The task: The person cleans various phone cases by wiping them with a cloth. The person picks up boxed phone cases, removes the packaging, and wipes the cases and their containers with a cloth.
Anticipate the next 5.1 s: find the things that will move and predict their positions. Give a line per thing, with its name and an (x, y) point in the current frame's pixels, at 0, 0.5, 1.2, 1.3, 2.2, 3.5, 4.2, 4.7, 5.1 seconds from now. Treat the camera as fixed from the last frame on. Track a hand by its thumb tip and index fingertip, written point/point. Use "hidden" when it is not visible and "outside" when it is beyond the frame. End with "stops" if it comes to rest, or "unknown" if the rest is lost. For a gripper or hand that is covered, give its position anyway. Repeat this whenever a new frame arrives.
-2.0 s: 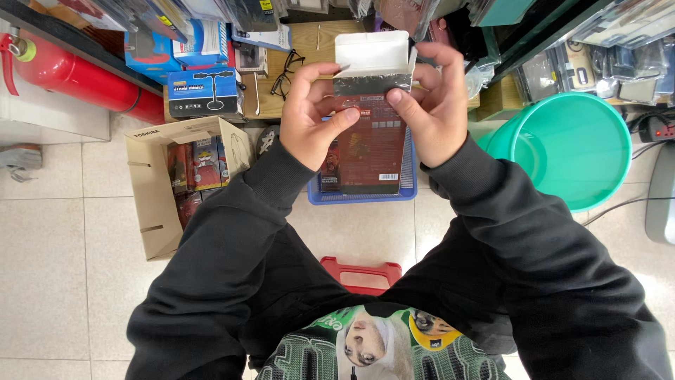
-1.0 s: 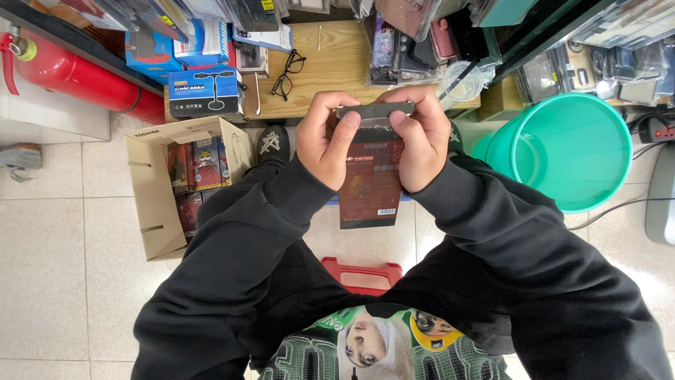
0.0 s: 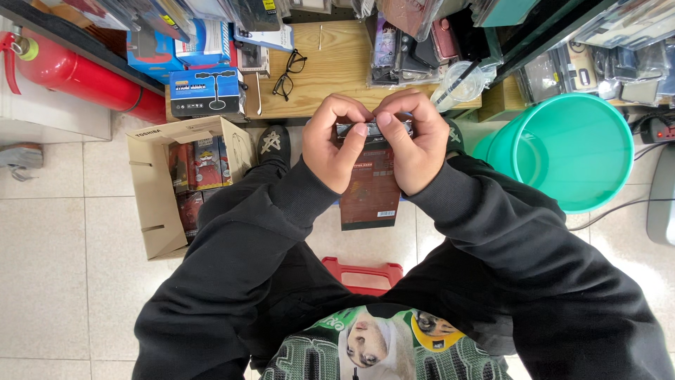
dark red screen protector box: (370, 174) (371, 176) (386, 148) (387, 142) (280, 77) (351, 131) (315, 87) (363, 132) (378, 153)
gray cleaning cloth: (362, 8) (362, 8) (362, 8) (362, 8) outside (355, 94) (345, 131) (386, 80) (434, 102)
left hand: (364, 119)/(361, 123) (357, 119)/(364, 134) (400, 141)/(373, 85) (412, 167)/(383, 90) (251, 53)/(291, 34) (344, 85)/(384, 66) (274, 43)/(328, 27) (358, 103)/(384, 64) (384, 139)/(399, 92)
right hand: (385, 111)/(385, 117) (395, 109)/(397, 130) (422, 61)/(414, 89) (427, 53)/(418, 80) outside (354, 171)/(336, 104) (331, 199)/(319, 138) (382, 126)/(380, 50) (452, 122)/(393, 80)

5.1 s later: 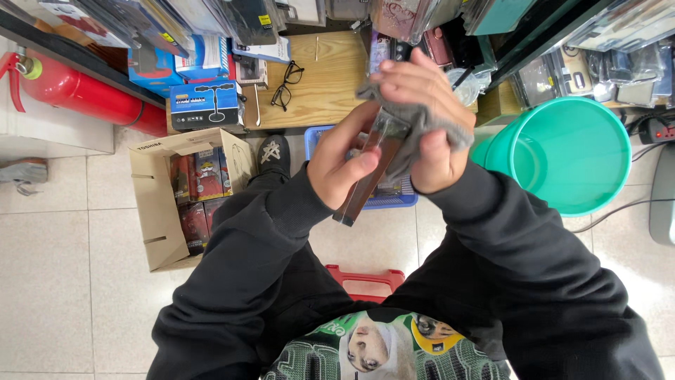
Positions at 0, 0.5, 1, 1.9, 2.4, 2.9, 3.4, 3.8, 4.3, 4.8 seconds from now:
dark red screen protector box: (371, 164) (369, 153) (302, 108) (328, 129) (349, 173) (333, 138) (349, 161) (341, 118) (329, 101) (345, 139)
gray cleaning cloth: (417, 118) (414, 101) (329, 162) (377, 115) (352, 114) (338, 127) (367, 82) (401, 91) (334, 128) (368, 98)
left hand: (376, 151)/(390, 104) (361, 148)/(385, 100) (258, 94)/(289, 68) (294, 85)/(336, 101) (346, 120)/(344, 102) (317, 94)/(346, 111) (336, 105)/(344, 120) (325, 106)/(335, 91) (288, 95)/(330, 81) (328, 106)/(370, 85)
right hand: (438, 135)/(383, 94) (430, 85)/(386, 65) (319, 205)/(303, 148) (394, 163)/(359, 110) (364, 171)/(334, 124) (343, 208)/(317, 167) (375, 136)/(353, 89) (426, 72)/(404, 49) (321, 184)/(303, 141) (366, 145)/(358, 89)

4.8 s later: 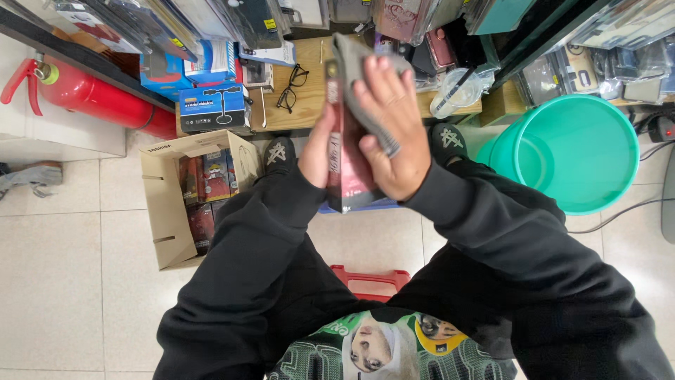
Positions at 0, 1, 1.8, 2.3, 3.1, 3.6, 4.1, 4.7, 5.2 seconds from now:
dark red screen protector box: (348, 135) (318, 113) (340, 136) (352, 152) (262, 101) (270, 95) (333, 155) (149, 249) (186, 259)
gray cleaning cloth: (369, 93) (357, 125) (344, 111) (369, 78) (322, 150) (339, 177) (369, 164) (368, 75) outside
left hand: (331, 103)/(372, 82) (289, 92)/(311, 74) (322, 101)/(322, 84) (339, 126)/(343, 91) (206, 83)/(268, 53) (249, 148)/(241, 69) (300, 127)/(338, 100) (191, 261)/(94, 254) (206, 250)/(160, 250)
right hand: (368, 139)/(360, 85) (379, 176)/(346, 123) (346, 184)/(332, 133) (381, 111)/(361, 70) (332, 202)/(299, 169) (351, 135)/(323, 140) (373, 125)/(348, 130) (396, 25)/(375, 33) outside

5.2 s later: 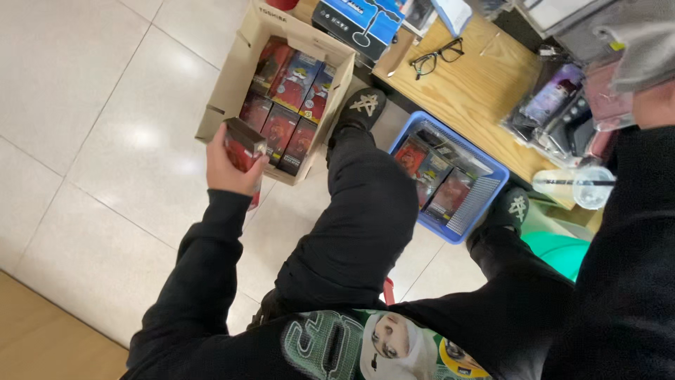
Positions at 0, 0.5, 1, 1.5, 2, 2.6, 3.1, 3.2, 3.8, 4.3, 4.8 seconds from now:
dark red screen protector box: (245, 153) (296, 99) (298, 90) (282, 129) (274, 125) (272, 125) (278, 126) (280, 125) (286, 127) (288, 123) (309, 123)
clear plastic cup with black straw: (575, 187) (575, 187) (573, 179) (569, 175) (500, 274) (496, 303) (532, 354) (531, 363) outside outside outside
left hand: (267, 158)/(225, 126) (315, 103)/(285, 78) (315, 94)/(288, 69) (300, 137)/(277, 108) (290, 138)/(271, 101) (291, 147)/(272, 111) (286, 122)/(277, 110) (291, 134)/(279, 109) (296, 123)/(286, 106) (290, 121)/(283, 102) (528, 99)/(522, 88)

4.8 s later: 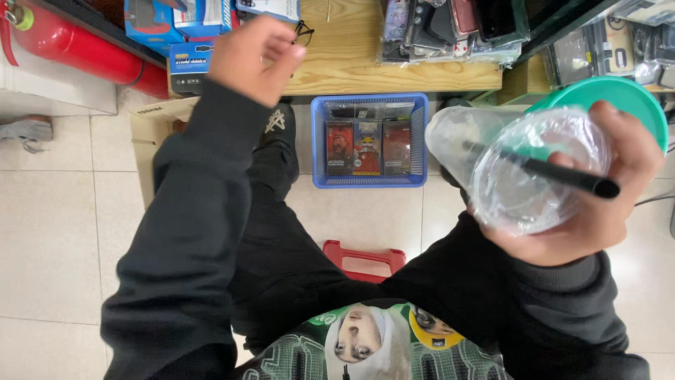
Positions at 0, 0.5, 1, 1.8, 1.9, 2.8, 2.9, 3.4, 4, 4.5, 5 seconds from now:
clear plastic cup with black straw: (515, 164) (533, 133) (513, 146) (514, 189) (516, 207) (437, 329) (430, 328) (428, 323) (432, 320) (444, 317) (435, 335)
red gorilla-print screen protector box: (340, 148) (338, 142) (341, 144) (339, 120) (341, 111) (316, 39) (306, 39) (311, 42) (317, 46) (317, 43) (311, 42)
left hand: (298, 52)/(291, 47) (348, 150)/(333, 150) (346, 162)/(332, 158) (340, 137)/(330, 135) (338, 130)/(328, 128) (295, 70)/(291, 58) (289, 61)/(286, 52) (294, 51)/(289, 50) (298, 51)/(292, 57) stops
right hand: (478, 212)/(552, 156) (507, 182)/(571, 139) (492, 196)/(551, 148) (473, 244)/(516, 213) (470, 256)/(517, 236) outside outside outside outside outside outside

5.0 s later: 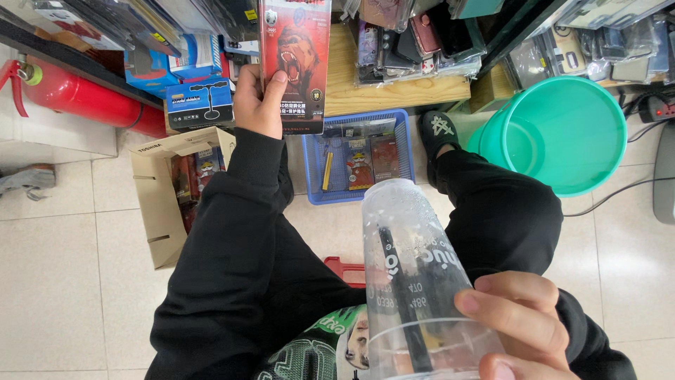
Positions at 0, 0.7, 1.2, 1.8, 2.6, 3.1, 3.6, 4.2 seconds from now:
gray cleaning cloth: (349, 8) (349, 8) (349, 8) (349, 8) (349, 8) (349, 8) (349, 8) outside
clear plastic cup with black straw: (420, 287) (470, 126) (476, 54) (469, 71) stops
red gorilla-print screen protector box: (294, 65) (278, 59) (274, 55) (275, 48) (303, 46) (340, 72) (303, 90) (261, 82)
left hand: (281, 73)/(276, 80) (266, 71)/(264, 72) (264, 71)/(262, 73) (270, 68)/(261, 69) (297, 66)/(288, 57) (320, 81)/(320, 55) (285, 87)/(299, 47) (222, 68)/(255, 40)
right hand: (510, 368)/(498, 360) (447, 171)/(489, 116) (463, 73)/(496, 52) (461, 92)/(489, 77) (439, 68)/(461, 32) (358, 135)/(356, 136) (374, 97)/(371, 101) outside

